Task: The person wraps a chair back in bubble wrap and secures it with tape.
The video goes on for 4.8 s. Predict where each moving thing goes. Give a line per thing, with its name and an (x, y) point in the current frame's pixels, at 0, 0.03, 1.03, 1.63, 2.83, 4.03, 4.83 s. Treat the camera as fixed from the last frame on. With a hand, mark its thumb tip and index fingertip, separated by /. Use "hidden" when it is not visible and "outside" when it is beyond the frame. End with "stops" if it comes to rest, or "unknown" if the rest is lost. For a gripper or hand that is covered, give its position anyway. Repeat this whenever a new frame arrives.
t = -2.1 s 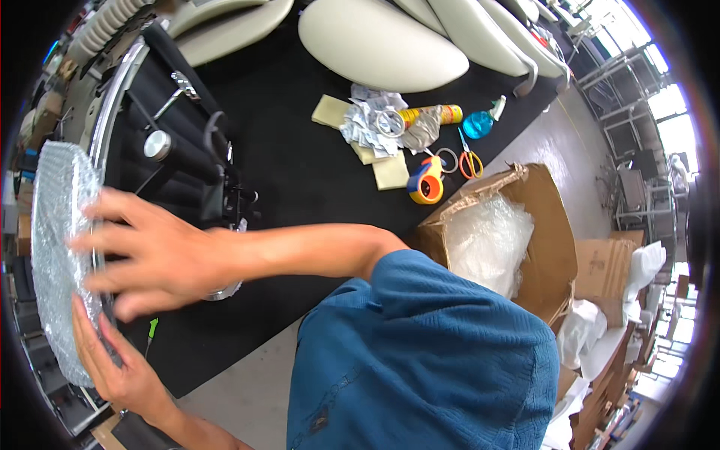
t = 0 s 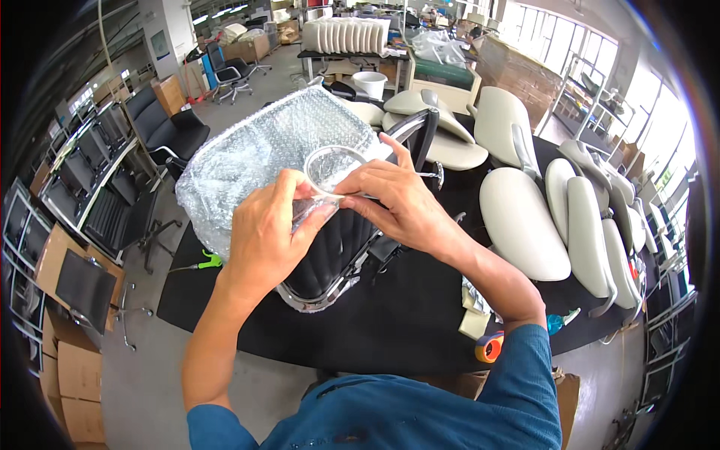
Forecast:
bubble wrap cover: (270, 157) (270, 157) (276, 165) (269, 166) (276, 174) (255, 183) (259, 177)
thin roll of clear tape: (335, 171) (334, 171) (371, 179) hidden (471, 269) (297, 245) (319, 251)
left hand: (320, 205)/(304, 192) (318, 203)/(304, 195) (317, 217)/(318, 188) (316, 214)/(320, 189) (227, 215)/(212, 181) (238, 268)/(229, 259) (218, 238)/(207, 234)
right hand: (351, 204)/(343, 192) (347, 204)/(340, 192) (357, 216)/(352, 206) (329, 135)/(327, 127) (491, 263)/(484, 259) (258, 271)/(249, 262) (273, 267)/(268, 264)

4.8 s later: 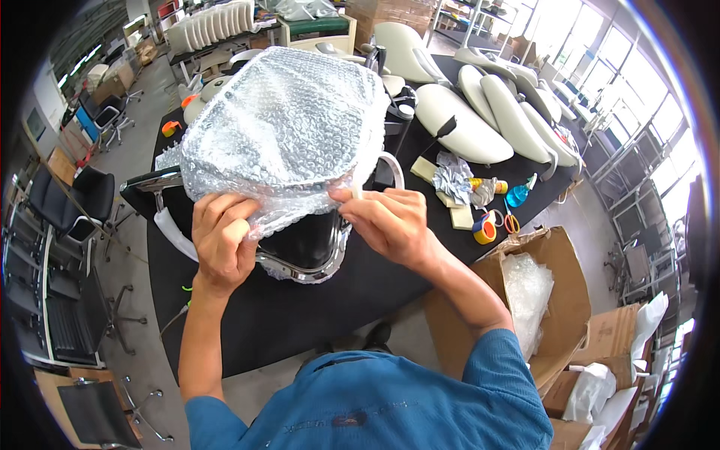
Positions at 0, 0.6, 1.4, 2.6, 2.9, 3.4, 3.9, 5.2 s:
black ribbed office chair: (298, 225) (298, 225) (298, 225) (298, 225) (298, 225) (298, 225) (298, 225) (356, 139)
bubble wrap cover: (287, 133) (298, 129) (271, 122) (282, 115) (271, 115) (272, 113) (280, 121) (285, 128)
thin roll of clear tape: (385, 177) (365, 179) (325, 134) (345, 117) (336, 145) (323, 147) hidden (464, 178)
left hand: (260, 224)/(245, 225) (258, 189)/(258, 182) (272, 187)/(277, 173) (288, 168)/(287, 161) (287, 214)/(285, 174) (290, 199)/(279, 185) (297, 205)/(294, 173) (311, 251)/(260, 181)
right hand: (343, 217)/(347, 211) (336, 223)/(340, 216) (316, 173)/(291, 155) (321, 158)/(312, 142) (324, 199)/(321, 188) (325, 208)/(316, 194) (328, 108)/(331, 103) (459, 176)/(459, 171)

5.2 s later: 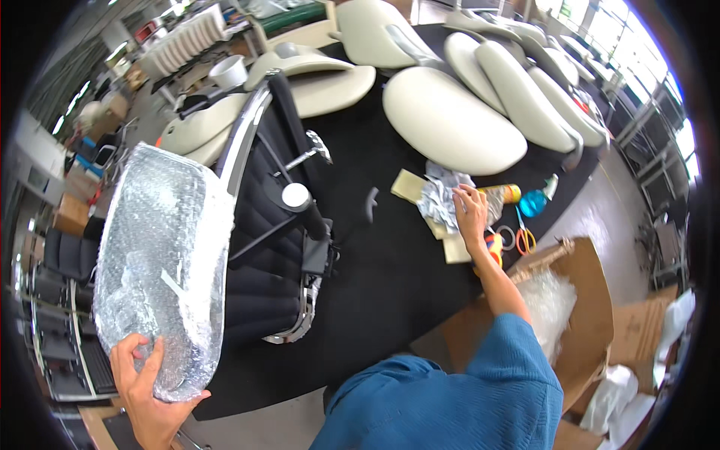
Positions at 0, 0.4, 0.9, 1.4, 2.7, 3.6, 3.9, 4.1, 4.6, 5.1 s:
black ribbed office chair: (264, 225) (247, 228) (295, 266) (260, 304) (214, 354) (287, 281) (278, 290) stops
bubble wrap cover: (161, 268) (154, 269) (166, 293) (177, 229) (99, 389) (193, 330) stops
green air blow gun: (191, 348) (191, 348) (191, 348) (191, 348) (191, 348) (191, 348) (191, 348) (191, 348) (160, 353) (244, 332)
left hand: (210, 399)/(153, 344) (207, 411)/(106, 359) (214, 420)/(163, 348) (100, 310)/(85, 270) (112, 408)/(102, 406) (194, 359)/(189, 358) (194, 367)/(189, 365) (200, 361)/(180, 353) (183, 373)/(182, 372) (242, 405)/(221, 382)
right hand: (452, 197)/(452, 189) (297, 59)/(284, 57) (411, 62)/(367, 78) (435, 258)/(418, 178) (313, 270)/(314, 256) (368, 242)/(365, 220) (377, 254)/(392, 213) (399, 278)/(420, 243) (324, 349)/(316, 328) (227, 355)/(217, 326)

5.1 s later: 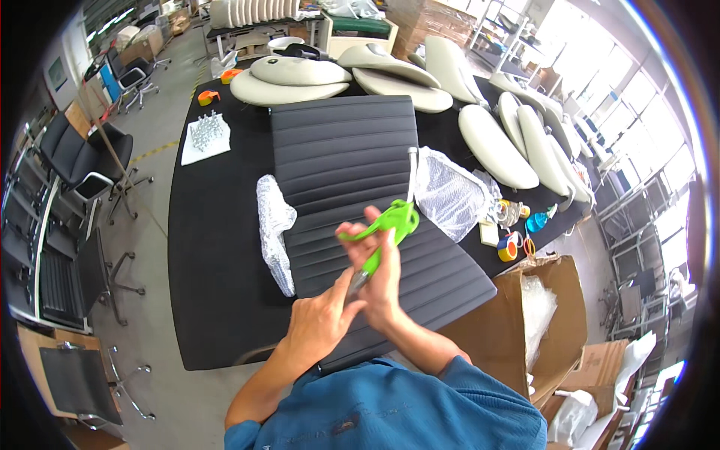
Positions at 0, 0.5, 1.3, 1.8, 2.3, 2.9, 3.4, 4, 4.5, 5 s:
green air blow gun: (388, 225) (378, 155) (399, 348) (476, 368) (426, 404) (383, 392) (359, 393) (401, 431) hidden hidden
left hand: (360, 308)/(345, 275) (333, 353)/(327, 330) (331, 327)/(328, 307) (382, 380)/(381, 370) (431, 422)/(439, 410) (306, 400)/(300, 397) (296, 383)/(294, 377) (271, 379)/(271, 379) (266, 376)/(267, 378) (274, 377)/(275, 380)
right hand: (398, 228)/(372, 208) (385, 153)/(371, 168) (411, 351)/(416, 367) (472, 379)/(463, 377) (406, 406)/(415, 386) (388, 400)/(389, 385) (343, 399)/(349, 393) (401, 432)/(401, 425) outside/(416, 446) (425, 442)/(426, 431)

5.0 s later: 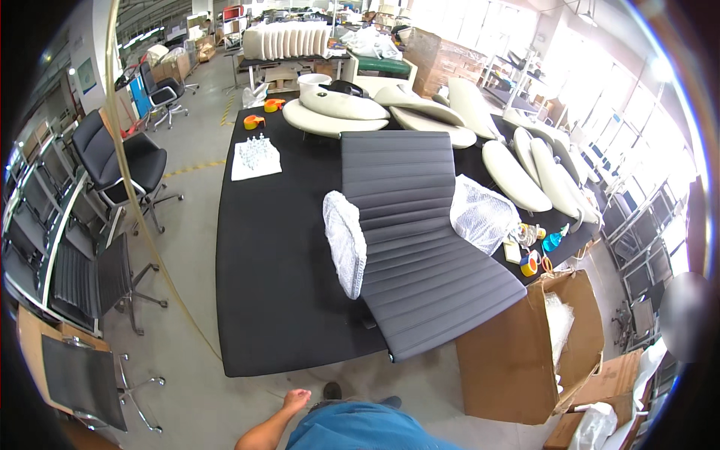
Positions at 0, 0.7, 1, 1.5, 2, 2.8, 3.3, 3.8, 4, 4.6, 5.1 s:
green air blow gun: hidden (319, 378) (324, 368) (257, 283) (247, 270) hidden hidden hidden hidden hidden hidden
left hand: (311, 391)/(310, 394) (322, 388)/(323, 381) (318, 381)/(318, 375) (247, 314)/(245, 312) (245, 315)/(230, 296) (475, 425)/(474, 420) outside (558, 444)/(555, 442) (571, 432)/(569, 430) (588, 400)/(584, 400) (581, 408)/(572, 412)
right hand: (460, 449)/(461, 439) (323, 392)/(325, 376) (310, 384)/(314, 361) (377, 396)/(376, 386) (419, 428)/(418, 423) outside outside outside outside (587, 411)/(580, 417) (593, 415)/(590, 419)

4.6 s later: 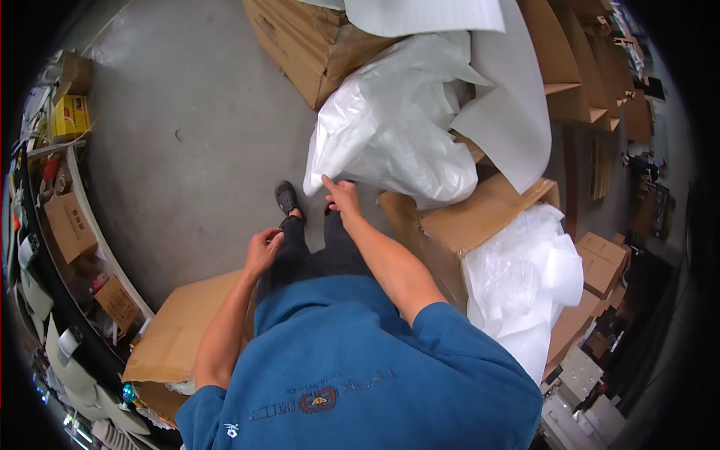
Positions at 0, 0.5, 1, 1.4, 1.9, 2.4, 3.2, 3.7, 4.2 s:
large translucent plastic bag: (388, 124) (378, 131) (362, 144) (360, 138) (370, 137) (414, 116) (457, 163) (474, 148) (423, 129)
left hand: (281, 234)/(280, 231) (310, 175)/(315, 187) (301, 173)/(296, 175) (280, 151)/(273, 152) (285, 127)/(289, 134) (353, 117)/(343, 125) (437, 178)/(481, 176) (436, 189)/(444, 164) (386, 85)/(379, 82)
right hand: (323, 179)/(332, 184) (339, 191)/(343, 204) (385, 202)/(391, 216) (422, 192)/(431, 208) (412, 197)/(418, 211) (346, 175)/(381, 129) (436, 198)/(439, 194) (440, 171)/(438, 184) (425, 139)/(425, 155)

